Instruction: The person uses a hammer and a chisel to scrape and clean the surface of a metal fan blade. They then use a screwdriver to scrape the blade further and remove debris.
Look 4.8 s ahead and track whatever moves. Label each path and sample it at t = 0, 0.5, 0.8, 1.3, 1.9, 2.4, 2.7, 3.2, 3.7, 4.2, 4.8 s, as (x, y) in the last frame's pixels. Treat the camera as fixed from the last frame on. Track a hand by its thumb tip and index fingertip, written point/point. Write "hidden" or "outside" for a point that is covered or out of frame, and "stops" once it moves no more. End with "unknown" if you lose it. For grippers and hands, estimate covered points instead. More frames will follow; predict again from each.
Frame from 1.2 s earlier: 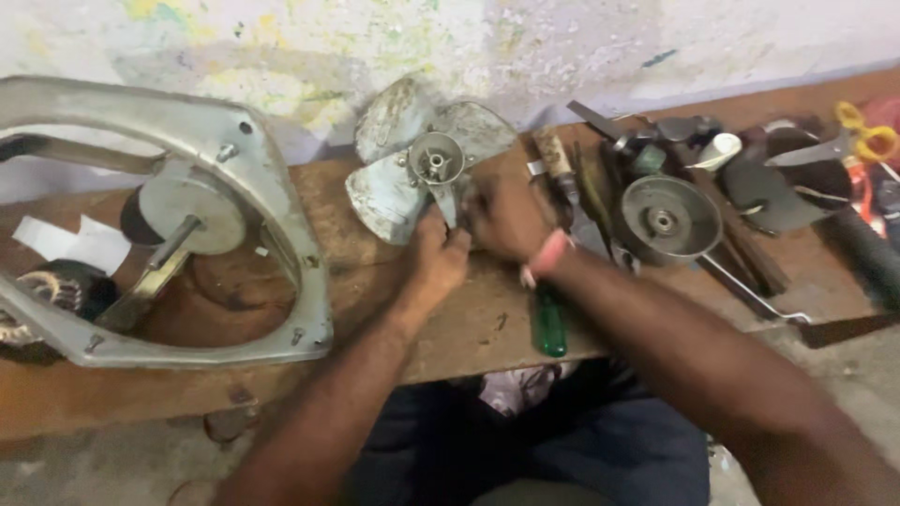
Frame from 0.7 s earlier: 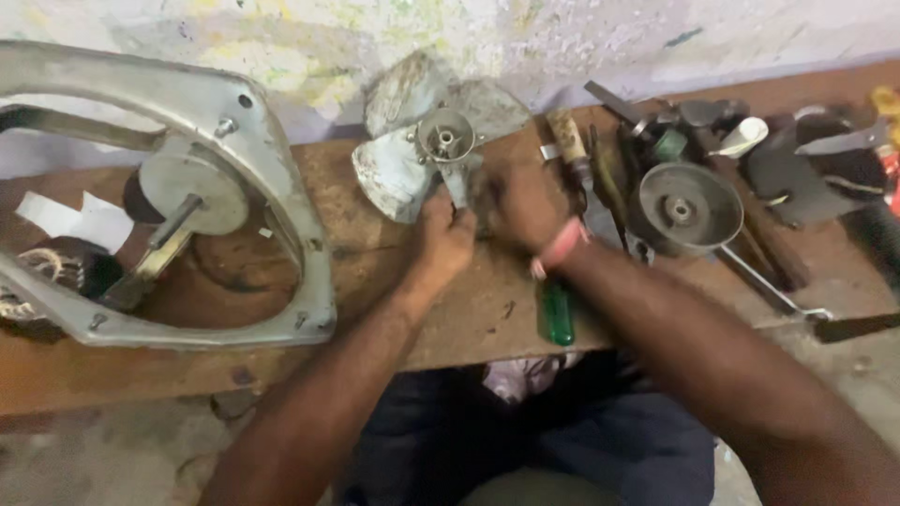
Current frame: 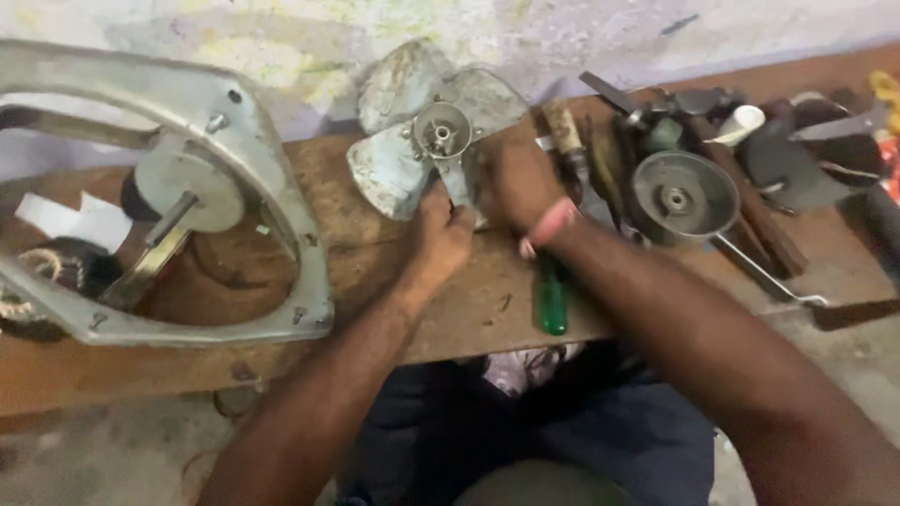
four-bladed metal fan blade: (442, 134) (442, 122) (441, 102) (449, 119) (464, 132) stops
green-handled screwdriver: (550, 284) (550, 284) (550, 284) (559, 258) (540, 250) (535, 259) (536, 264) (533, 240) (529, 234) (527, 255) (528, 244)
small brown-handled scraper: (485, 169) (499, 157) (587, 143) (606, 179) stops
left hand: (462, 207)/(468, 183) (455, 194)/(464, 168) (462, 185)/(472, 147) (456, 189)/(466, 167) (466, 204)/(477, 173) (469, 206)/(481, 183) (464, 206)/(479, 185) (461, 209)/(479, 186) (462, 208)/(477, 182) (462, 207)/(472, 182) (461, 209)/(471, 178)
right hand: (479, 190)/(485, 178) (496, 156)/(494, 154) (585, 136)/(585, 126) (556, 263)/(559, 232) (549, 274)/(543, 238) (534, 272)/(524, 237) (533, 271)/(523, 237) (536, 272)/(524, 231) (547, 270)/(526, 228) (534, 273)/(517, 231) (530, 268)/(518, 225)

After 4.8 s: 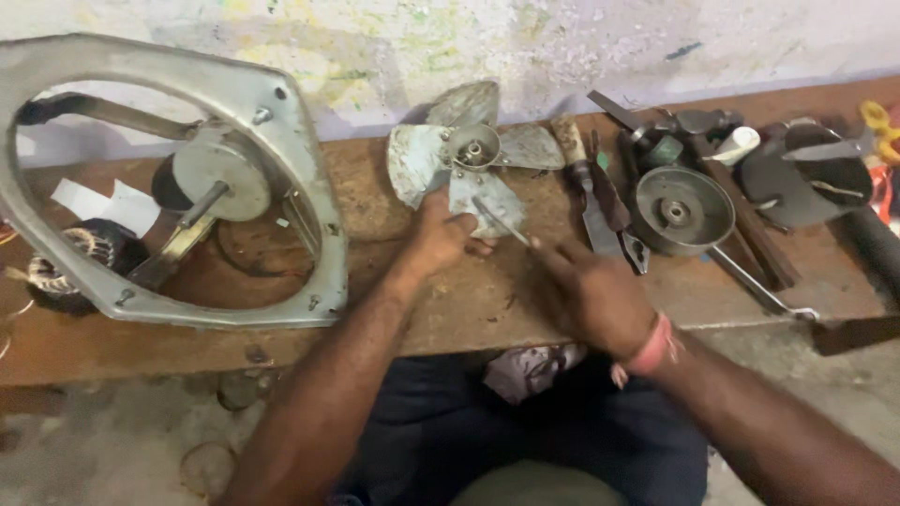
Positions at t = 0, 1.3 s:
green-handled screwdriver: (539, 249) (539, 277)
left hand: (470, 219)/(481, 190) (482, 210)/(484, 163)
right hand: (536, 277)/(527, 236) (541, 300)/(524, 263)

